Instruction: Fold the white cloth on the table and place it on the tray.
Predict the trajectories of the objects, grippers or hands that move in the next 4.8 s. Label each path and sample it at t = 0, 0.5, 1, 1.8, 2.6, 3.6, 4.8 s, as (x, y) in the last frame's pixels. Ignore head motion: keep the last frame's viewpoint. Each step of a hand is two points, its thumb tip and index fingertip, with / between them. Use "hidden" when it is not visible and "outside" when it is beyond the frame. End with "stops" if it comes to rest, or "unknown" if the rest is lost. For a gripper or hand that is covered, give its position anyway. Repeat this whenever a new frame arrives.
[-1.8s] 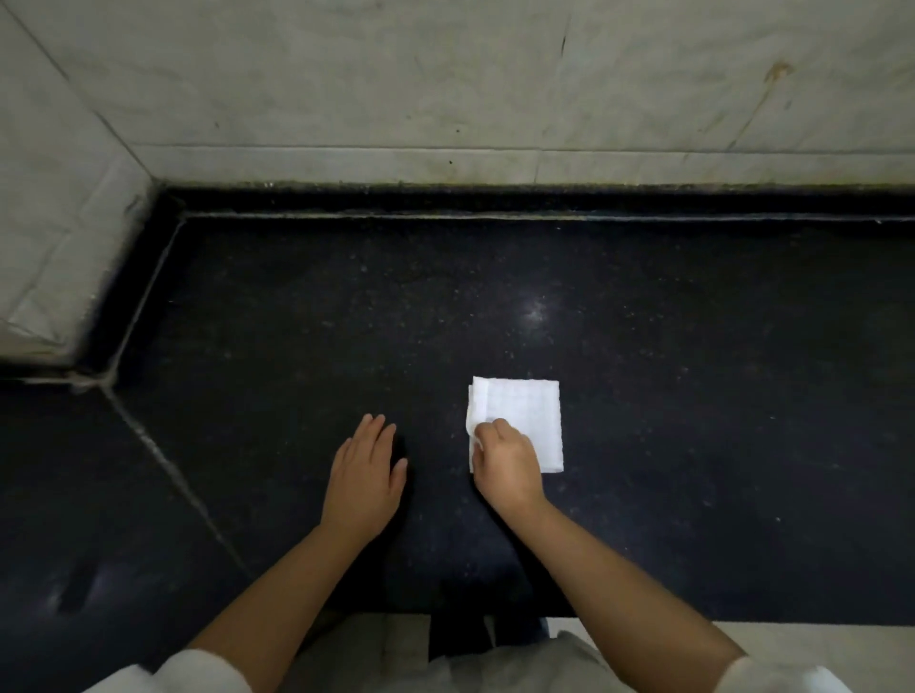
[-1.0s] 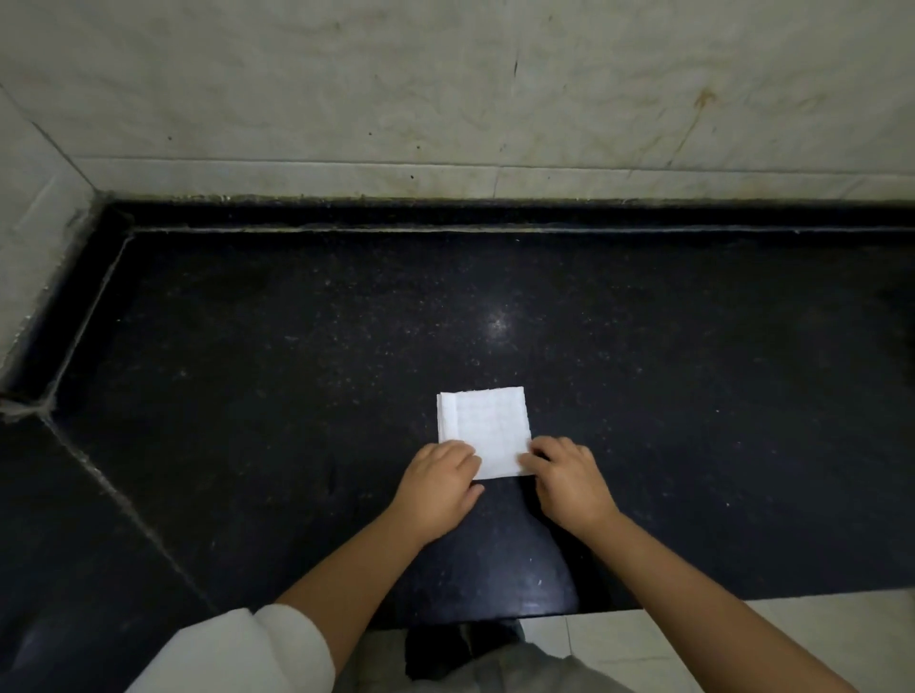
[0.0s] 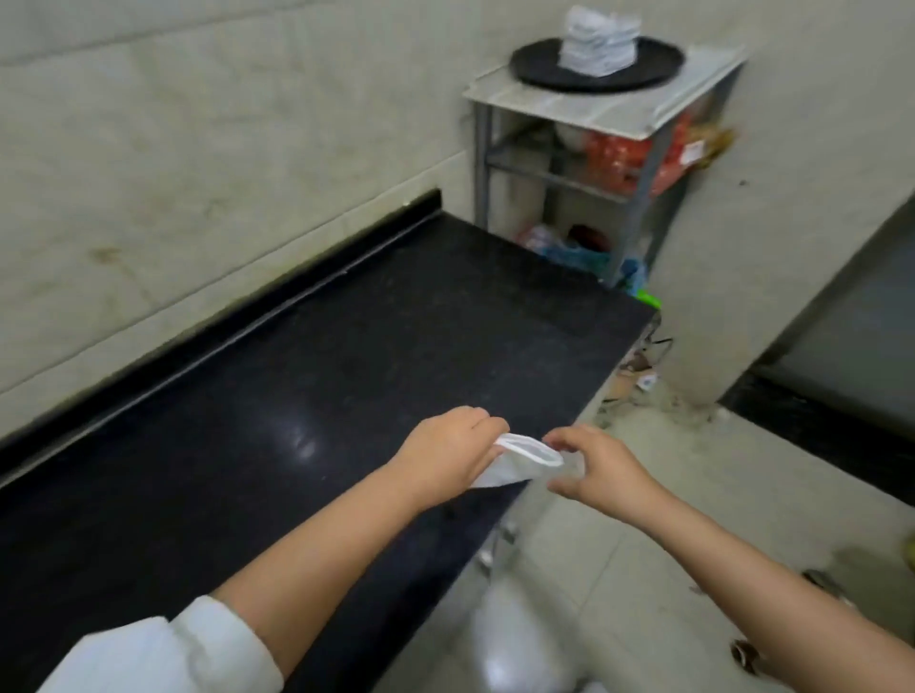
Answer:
white cloth: (522, 460) (748, 232) outside (617, 9) hidden hidden hidden
left hand: (498, 449)/(489, 451) (740, 202)/(730, 198) outside (610, 23)/(596, 24) (716, 316)/(675, 340) unknown
right hand: (546, 475)/(537, 442) (784, 200)/(775, 205) outside (635, 32)/(652, 28) (677, 197)/(627, 190) unknown

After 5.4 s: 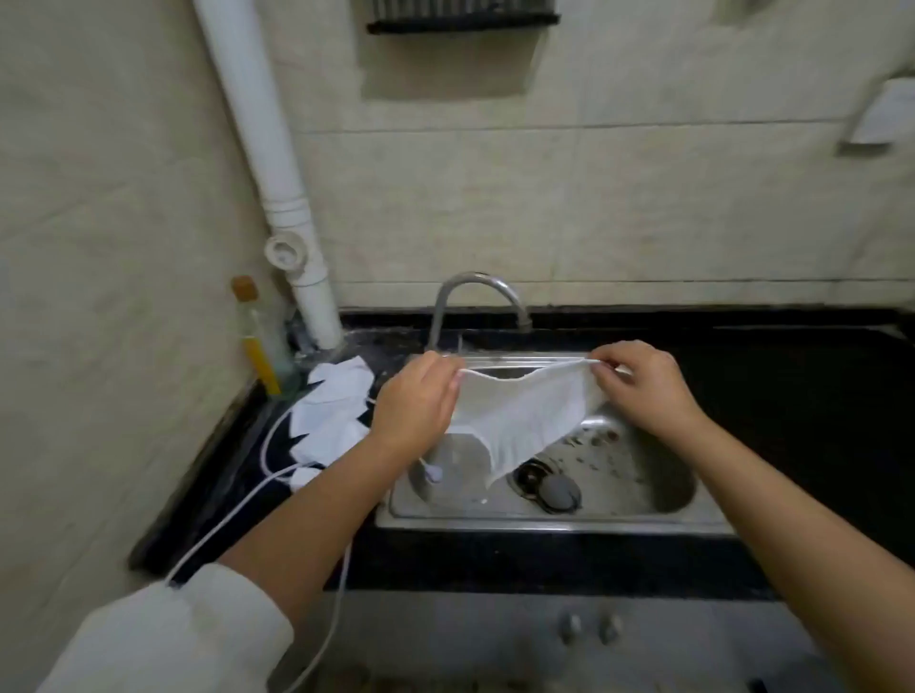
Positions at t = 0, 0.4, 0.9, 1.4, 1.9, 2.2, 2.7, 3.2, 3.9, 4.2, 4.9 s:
white cloth: (520, 412) outside hidden outside outside outside outside outside outside outside outside
left hand: (458, 360)/(460, 367) outside outside outside outside outside outside outside outside outside outside
right hand: (593, 361)/(582, 356) outside unknown

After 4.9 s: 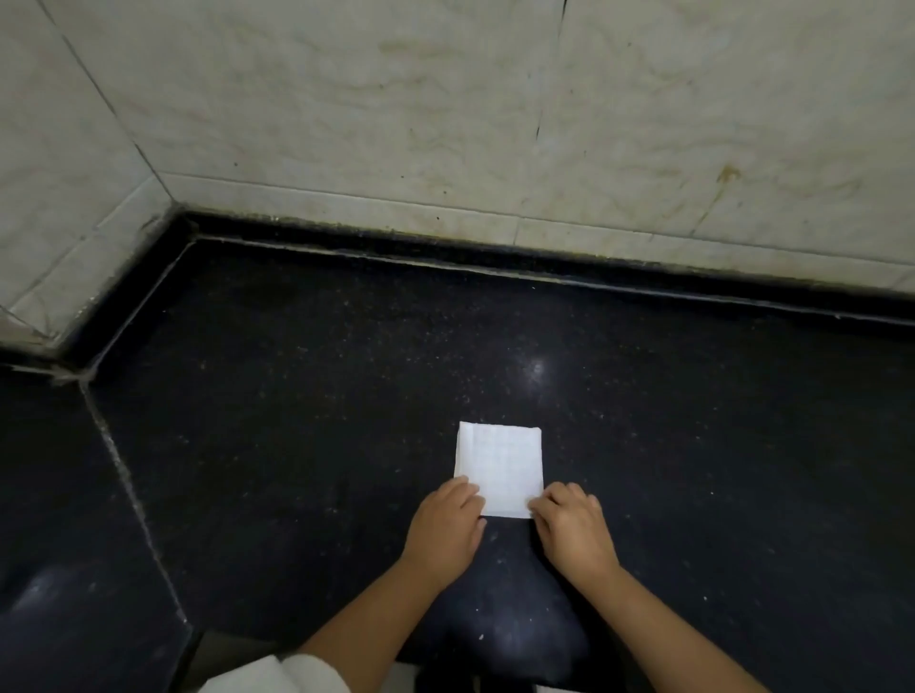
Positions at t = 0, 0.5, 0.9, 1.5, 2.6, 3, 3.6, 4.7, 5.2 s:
white cloth: (499, 467) (500, 462) (768, 521) outside outside outside outside hidden hidden
left hand: (481, 569)/(478, 542) (426, 562)/(447, 534) (737, 484)/(713, 483) outside outside outside outside unknown
right hand: (540, 573)/(534, 553) (557, 552)/(560, 537) (778, 531)/(770, 506) outside outside outside outside unknown

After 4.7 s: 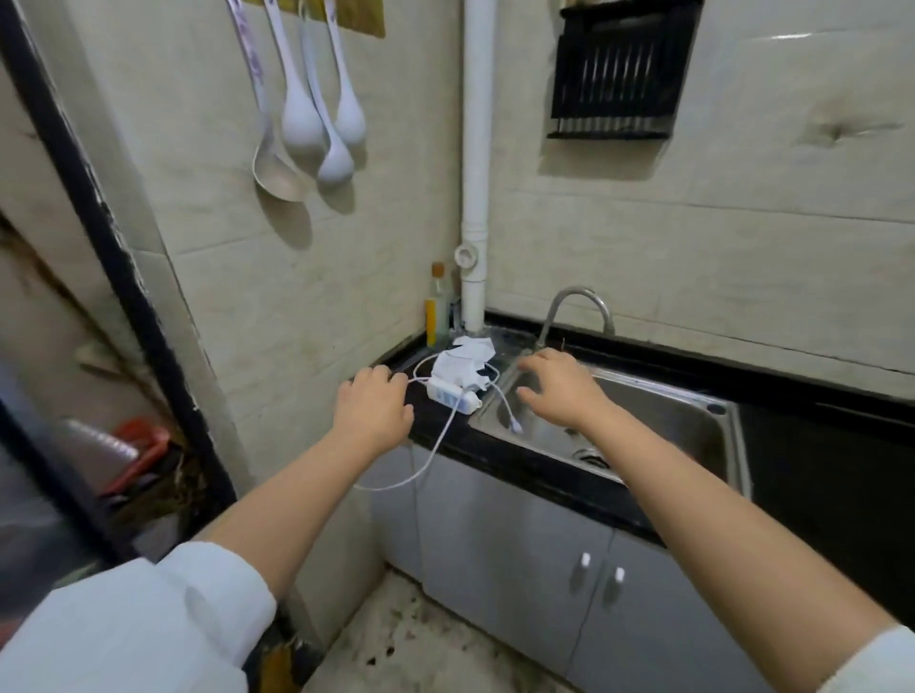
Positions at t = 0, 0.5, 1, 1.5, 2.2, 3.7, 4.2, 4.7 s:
white cloth: (457, 373) (457, 373) (464, 365) (488, 379) (637, 349) outside outside outside
left hand: (407, 401)/(397, 379) (442, 366)/(440, 362) (453, 364)/(454, 362) (487, 377)/(492, 381) (618, 339)/(616, 344) outside outside outside
right hand: (519, 389)/(516, 366) (487, 370)/(483, 365) (492, 396)/(485, 396) (515, 374)/(510, 385) (708, 323)/(708, 320) outside unknown

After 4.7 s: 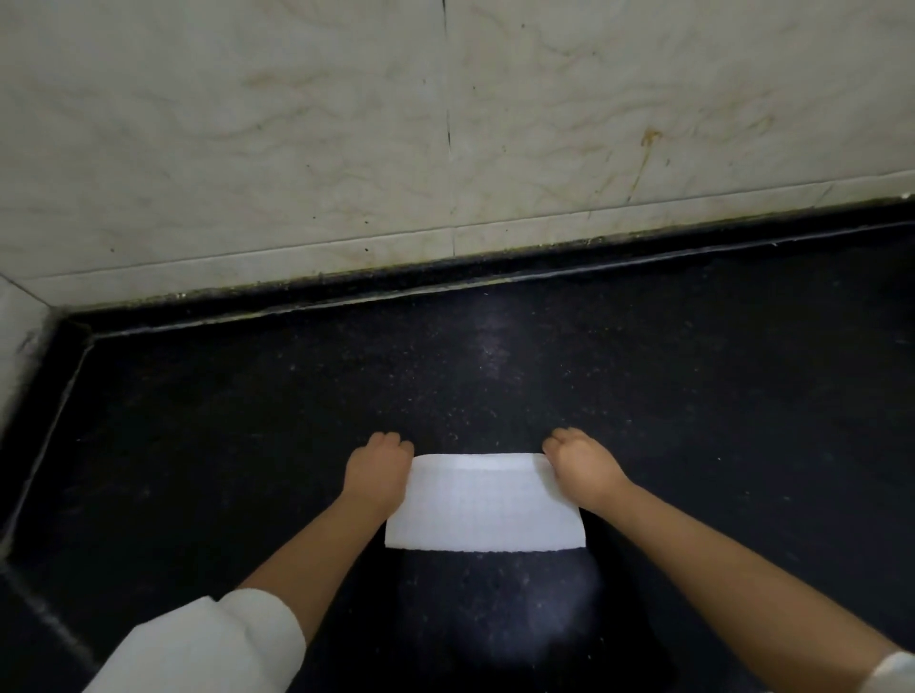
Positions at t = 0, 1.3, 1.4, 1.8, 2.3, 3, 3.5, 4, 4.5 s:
white cloth: (483, 502) (506, 511) (505, 508) (473, 520) (440, 526) (445, 517) (640, 600) outside outside
left hand: (398, 460)/(404, 447) (443, 528)/(423, 474) (447, 520)/(424, 469) (446, 531)/(419, 478) (343, 603)/(318, 554) (464, 634)/(446, 605) (576, 606)/(568, 618) outside outside
right hand: (563, 455)/(545, 451) (586, 511)/(600, 509) (588, 515)/(596, 522) (516, 511)/(521, 527) (430, 547)/(440, 570) (524, 599)/(509, 580) (676, 577)/(677, 610) outside outside

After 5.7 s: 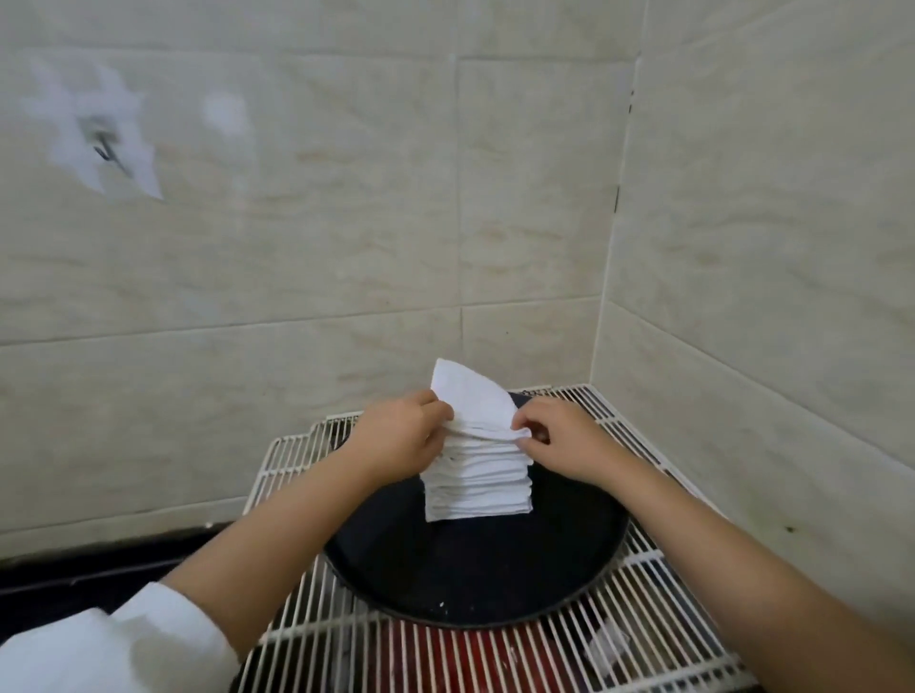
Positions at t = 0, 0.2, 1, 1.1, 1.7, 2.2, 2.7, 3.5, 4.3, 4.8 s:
white cloth: (475, 402) (477, 401) (444, 432) (444, 432) hidden hidden hidden hidden hidden hidden
left hand: (453, 423)/(452, 406) (461, 388)/(440, 393) (407, 389)/(402, 359) (320, 417)/(321, 384) unknown
right hand: (521, 436)/(511, 430) (510, 434)/(501, 422) (479, 414)/(474, 401) (410, 414)/(412, 406) unknown

